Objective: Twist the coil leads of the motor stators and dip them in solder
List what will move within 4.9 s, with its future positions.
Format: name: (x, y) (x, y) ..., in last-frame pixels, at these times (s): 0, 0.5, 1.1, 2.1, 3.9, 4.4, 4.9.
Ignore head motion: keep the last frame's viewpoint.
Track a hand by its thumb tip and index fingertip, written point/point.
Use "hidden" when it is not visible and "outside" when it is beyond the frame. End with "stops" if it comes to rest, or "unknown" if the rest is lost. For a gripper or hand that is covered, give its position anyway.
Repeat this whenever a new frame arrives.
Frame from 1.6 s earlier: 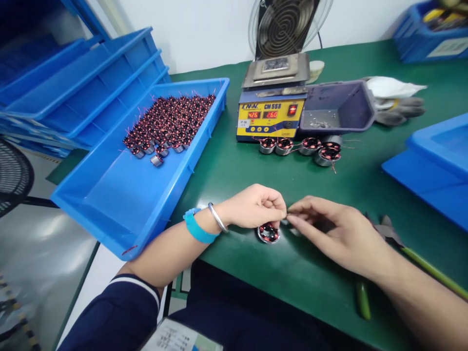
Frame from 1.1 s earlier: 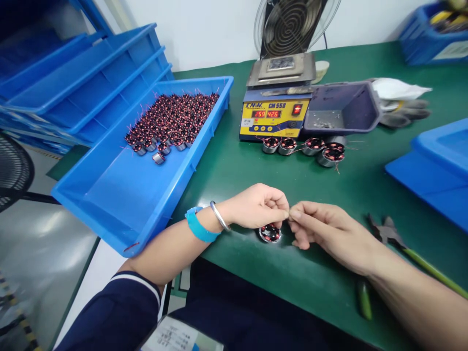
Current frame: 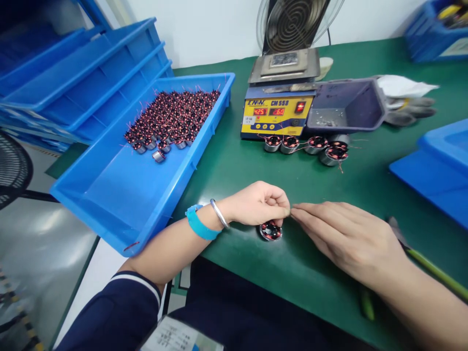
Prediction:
copper-wound motor stator: (271, 230) (270, 231) (280, 220) hidden hidden outside outside
left hand: (288, 214)/(285, 215) (285, 215)/(285, 216) (298, 196)/(285, 195) (287, 201)/(278, 187) (284, 201)/(275, 188) (283, 198)/(278, 181) (282, 194)/(280, 183)
right hand: (302, 219)/(288, 217) (297, 218)/(289, 218) (272, 224)/(280, 212) unknown

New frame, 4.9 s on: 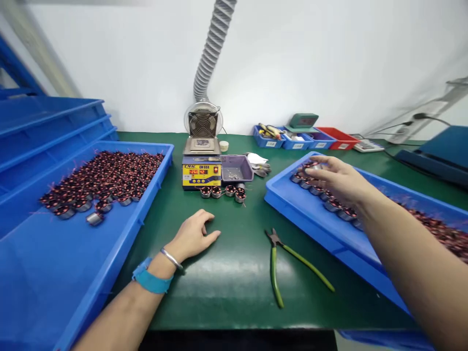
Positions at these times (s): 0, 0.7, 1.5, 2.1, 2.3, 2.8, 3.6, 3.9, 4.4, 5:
copper-wound motor stator: (240, 196) (240, 196) (215, 238) (220, 249) (221, 250) (216, 253) (218, 255) (220, 253) stops
left hand: (217, 230)/(215, 222) (218, 232)/(214, 221) (221, 241)/(225, 228) (226, 257)/(215, 241) (220, 236)/(217, 231) (231, 235)/(223, 237) (229, 235)/(221, 237) (224, 236)/(220, 234) (223, 235)/(223, 229) (221, 232)/(220, 232)

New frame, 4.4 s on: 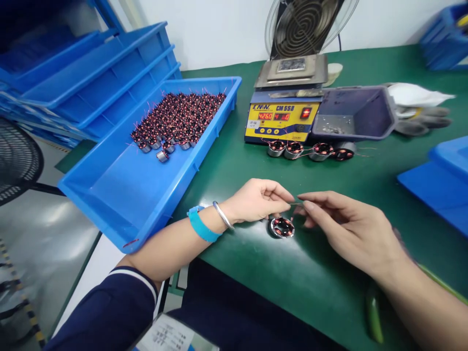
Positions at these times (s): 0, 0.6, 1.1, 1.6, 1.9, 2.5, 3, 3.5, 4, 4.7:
left hand: (292, 208)/(293, 200) (289, 204)/(287, 203) (289, 205)/(287, 205) (290, 204)/(286, 206) (291, 205)/(288, 207) (298, 207)/(288, 207) (304, 206)/(289, 207) (292, 204)/(287, 206) (297, 210)/(287, 212) (291, 215)/(289, 216)
right hand: (300, 200)/(296, 200) (291, 203)/(291, 202) (289, 202)/(291, 205) (299, 211)/(299, 213) (297, 206)/(292, 204) (303, 206)/(293, 208) (300, 209)/(293, 212) (301, 211)/(293, 213) (301, 212)/(290, 212) (304, 215)/(295, 215)

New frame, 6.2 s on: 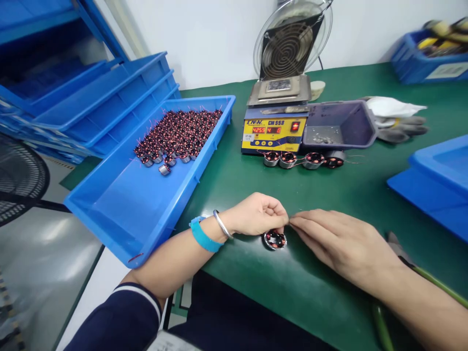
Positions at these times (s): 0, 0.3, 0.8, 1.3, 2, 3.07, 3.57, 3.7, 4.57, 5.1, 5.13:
copper-wound motor stator: (275, 239) (276, 241) (275, 242) (280, 236) (282, 217) (289, 226) (295, 228) (307, 207) (298, 36) (293, 46) (293, 41)
left hand: (289, 225)/(285, 224) (292, 229)/(286, 225) (291, 225)/(286, 225) (266, 171)/(259, 180) (298, 193)/(273, 200) (313, 208)/(286, 207) (263, 166)/(259, 179) (275, 187)/(271, 190) (286, 232)/(278, 216) stops
right hand: (299, 227)/(289, 227) (288, 219)/(291, 236) (312, 212)/(311, 221) (272, 236)/(276, 228) (269, 227)/(273, 216) (276, 235)/(274, 225) (280, 238)/(280, 225) (292, 217)/(288, 199) (282, 45)/(296, 45) (277, 53)/(292, 52) (277, 52)/(293, 51)

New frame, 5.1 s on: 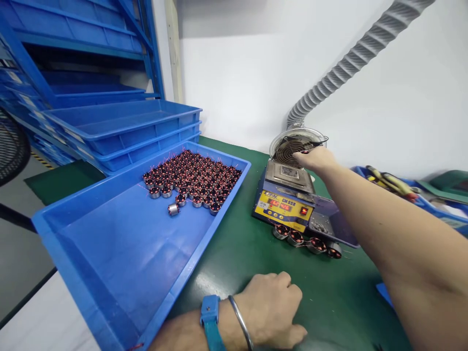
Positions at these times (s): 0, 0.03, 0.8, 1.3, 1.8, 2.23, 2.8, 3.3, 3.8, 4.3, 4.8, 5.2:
copper-wound motor stator: (334, 251) (334, 251) (334, 251) (334, 251) (334, 251) (334, 251) (329, 284) (302, 329) (304, 330) (299, 332) (300, 335) (304, 340)
left hand: (304, 336)/(290, 304) (304, 336)/(290, 303) (304, 332)/(289, 301) (302, 322)/(292, 290) (301, 321)/(291, 290) (303, 322)/(290, 289) (304, 324)/(292, 284) outside/(298, 315) (314, 346)/(289, 320) (300, 306)/(299, 303) (305, 309)/(303, 310) (323, 322)/(304, 312)
right hand: (294, 153)/(303, 155) (295, 152)/(303, 155) (309, 145)/(313, 154) unknown

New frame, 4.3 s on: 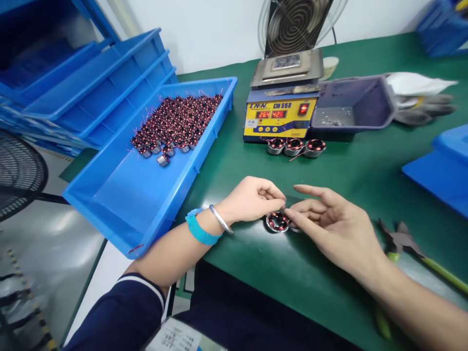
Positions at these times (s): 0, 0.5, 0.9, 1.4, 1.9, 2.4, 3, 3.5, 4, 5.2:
copper-wound motor stator: (277, 221) (279, 224) (280, 225) (279, 228) (280, 231) (282, 234) (283, 233) (284, 234) (285, 235) (288, 235)
left hand: (285, 204)/(283, 202) (291, 205)/(285, 205) (305, 209)/(286, 206) (299, 216)/(289, 206) (302, 222)/(292, 204) (304, 224)/(296, 203) (300, 215)/(298, 215) (303, 217)/(299, 217) (304, 217)/(297, 216) (307, 214)/(297, 215)
right hand: (286, 209)/(291, 188) (294, 210)/(288, 193) (291, 210)/(288, 191) (297, 211)/(296, 204) (305, 212)/(300, 217) (311, 208)/(301, 207) (309, 212)/(299, 215) (308, 210)/(302, 215) (308, 213)/(304, 222) (312, 218)/(303, 224)

